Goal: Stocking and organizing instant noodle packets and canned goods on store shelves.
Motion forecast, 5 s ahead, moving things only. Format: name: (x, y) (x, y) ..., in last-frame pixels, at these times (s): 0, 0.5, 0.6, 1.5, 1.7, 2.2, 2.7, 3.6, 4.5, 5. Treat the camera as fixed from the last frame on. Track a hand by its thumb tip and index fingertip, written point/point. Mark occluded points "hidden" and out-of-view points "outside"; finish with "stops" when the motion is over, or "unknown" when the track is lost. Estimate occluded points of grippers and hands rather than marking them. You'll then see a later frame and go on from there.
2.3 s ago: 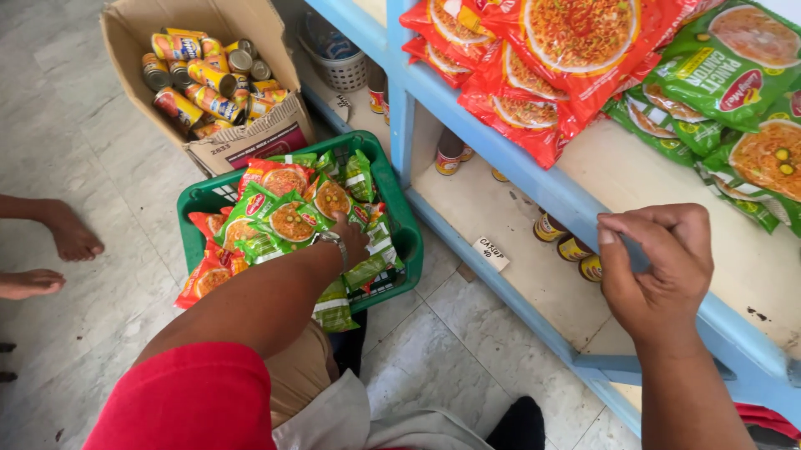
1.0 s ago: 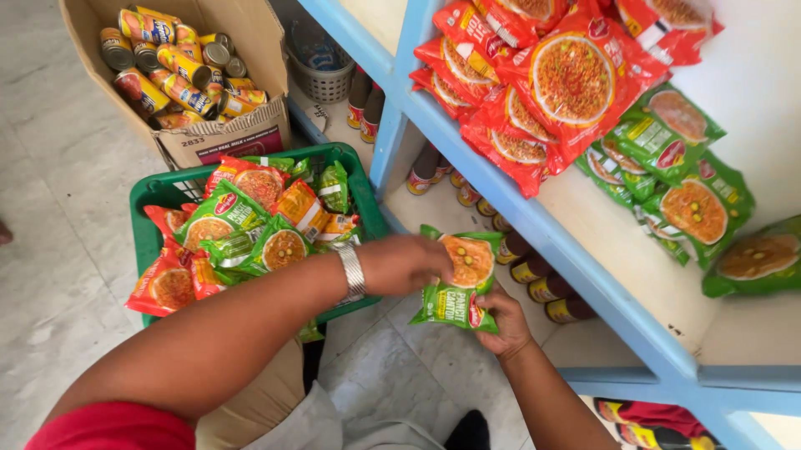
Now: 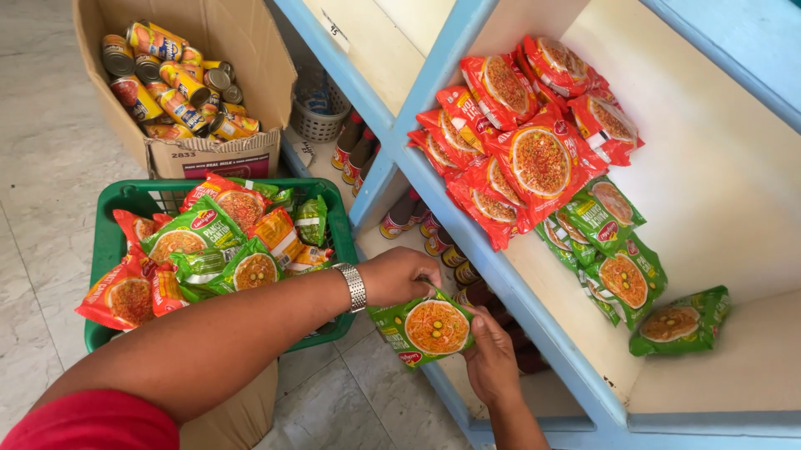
green Pancit Canton noodle packet: (425, 328) (483, 320) (495, 317) (432, 334) (429, 342) (476, 325) (508, 331) (631, 322) (682, 275) (662, 269)
left hand: (431, 293)/(435, 286) (426, 304)/(439, 277) (426, 321)/(442, 297) (443, 307)/(451, 302) (445, 328)/(449, 323) (443, 297)/(448, 287) (482, 289)/(478, 287) (575, 316)/(580, 282) (628, 273)/(639, 240) (622, 267)/(635, 254)
right hand: (479, 317)/(459, 306) (546, 311)/(533, 303) (563, 313)/(548, 299) (487, 341)/(497, 307) (424, 350)/(429, 321) (481, 329)/(487, 312) (536, 329)/(531, 333) (671, 333)/(670, 323) (650, 310)/(685, 307) (654, 290)/(664, 285)

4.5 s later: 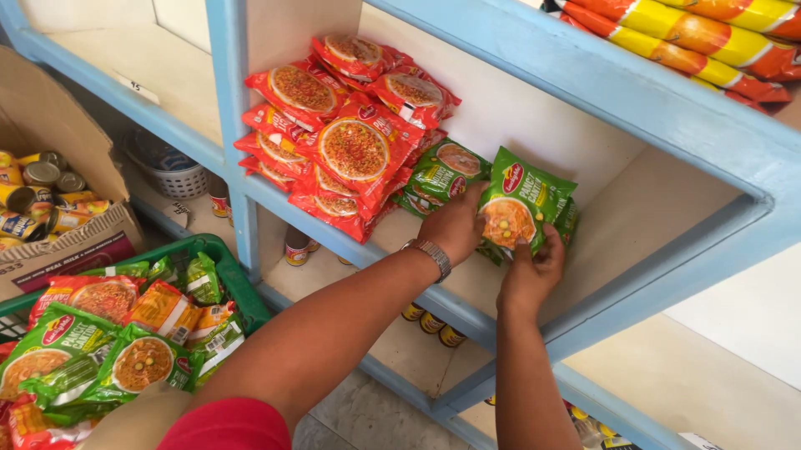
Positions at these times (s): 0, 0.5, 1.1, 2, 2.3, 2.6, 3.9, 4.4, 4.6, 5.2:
green Pancit Canton noodle packet: (141, 364) (141, 364) (141, 364) (170, 369) (179, 371) (174, 372) (350, 316) (403, 336) (394, 350) (416, 301)
left hand: (485, 218)/(484, 184) (484, 212)/(492, 196) (491, 233)/(499, 210) (226, 373)/(241, 347) (203, 401)/(215, 388) (187, 412)/(213, 379) (320, 385)/(338, 344) (370, 355)/(374, 308) (365, 361)/(369, 323) (369, 338)/(381, 308)
right hand: (521, 240)/(546, 225) (523, 219)/(530, 211) (492, 236)/(504, 220) (393, 362)/(384, 353) (387, 366)/(380, 357) (376, 370)/(369, 360) (348, 335)/(349, 307) (425, 343)/(422, 311) (448, 321)/(441, 315) (444, 311)/(510, 280)

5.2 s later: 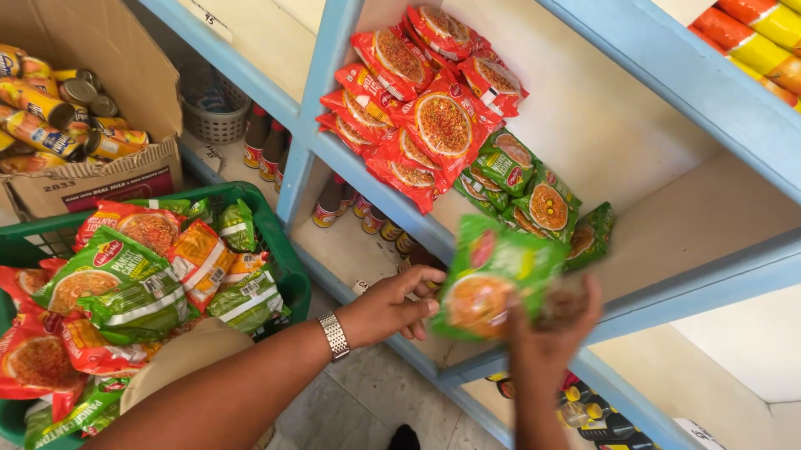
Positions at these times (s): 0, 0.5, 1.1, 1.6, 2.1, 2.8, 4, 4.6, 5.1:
green Pancit Canton noodle packet: (496, 280) (597, 223) (589, 237) (586, 258) hidden hidden (600, 250) stops
green Pancit Canton noodle packet: hidden hidden hidden hidden hidden (211, 363) (328, 303) (416, 296) (422, 265)
left hand: (433, 308)/(441, 284) (419, 364)/(427, 353) (402, 359)/(412, 357) (393, 368)/(406, 363) (358, 304)/(377, 287) (192, 408)/(210, 390) (298, 296)/(313, 287) (379, 320)/(395, 306) (403, 275)/(405, 241)
right hand: (513, 295)/(581, 276) (625, 209)/(626, 195) (610, 224)/(609, 215) (607, 221)/(600, 214) (506, 257)/(503, 249) (447, 356)/(438, 337) (412, 369)/(392, 380) (451, 317)/(442, 275) (454, 294)/(450, 246)

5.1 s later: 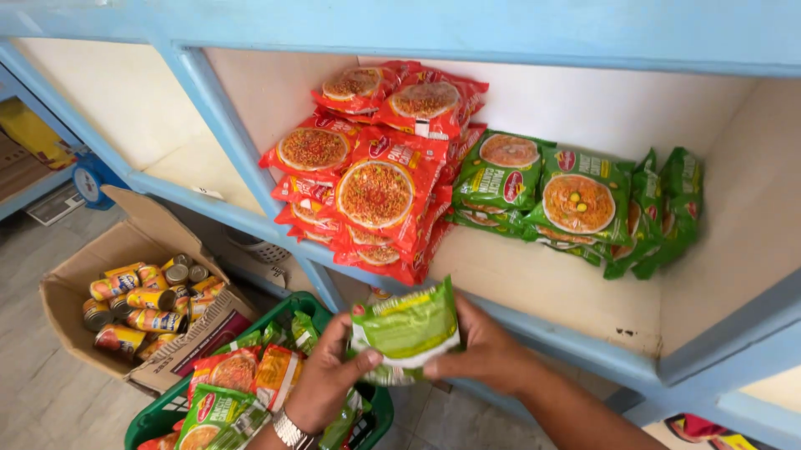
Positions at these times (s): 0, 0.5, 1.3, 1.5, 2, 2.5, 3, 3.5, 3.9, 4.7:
green Pancit Canton noodle packet: (404, 331) (397, 352) (434, 338) (415, 329) (417, 347) (438, 367) (461, 409) (463, 411) (460, 413) (441, 359)
left hand: (375, 356)/(369, 315) (364, 338)/(365, 325) (357, 332)/(362, 305) (387, 380)/(404, 320) (405, 376)/(402, 310) (418, 386)/(417, 323) (434, 428)/(448, 359) (433, 431)/(451, 366) (435, 432)/(452, 374) (418, 382)/(419, 321)
right hand: (428, 365)/(415, 302) (407, 378)/(398, 333) (448, 368)/(449, 333) (436, 368)/(413, 364) (432, 377)/(441, 301) (462, 343)/(450, 315) (457, 378)/(457, 378) (471, 384)/(450, 372) (466, 394)/(438, 359) (499, 325)/(517, 271)

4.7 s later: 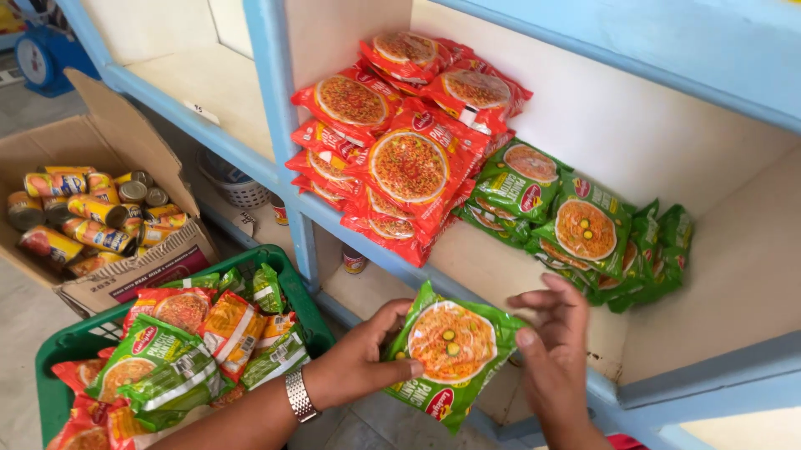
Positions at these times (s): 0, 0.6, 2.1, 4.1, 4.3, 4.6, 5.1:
green Pancit Canton noodle packet: (448, 354) (414, 334) (453, 262) hidden (337, 287) stops
left hand: (422, 373)/(430, 311) (417, 346)/(414, 287) (433, 276)/(445, 249) unknown
right hand: (515, 333)/(543, 283) (444, 360)/(467, 305) (480, 284)/(491, 272) unknown

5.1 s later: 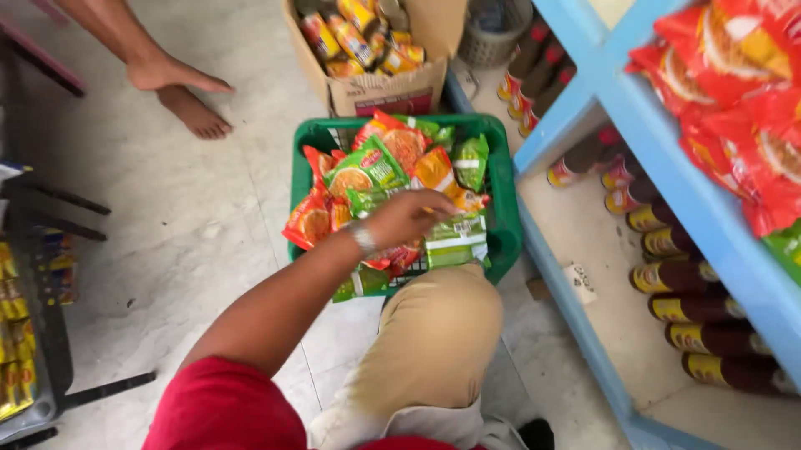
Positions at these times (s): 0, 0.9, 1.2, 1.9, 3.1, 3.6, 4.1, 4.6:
green Pancit Canton noodle packet: (372, 204) (372, 204) (372, 204) (414, 232) outside outside outside outside
left hand: (439, 226)/(458, 220) (397, 223)/(412, 211) (382, 215)/(404, 190) (385, 216)/(407, 181) (609, 378)/(644, 337) (615, 410)/(641, 397) (628, 383)/(655, 390) (636, 382)/(654, 376)

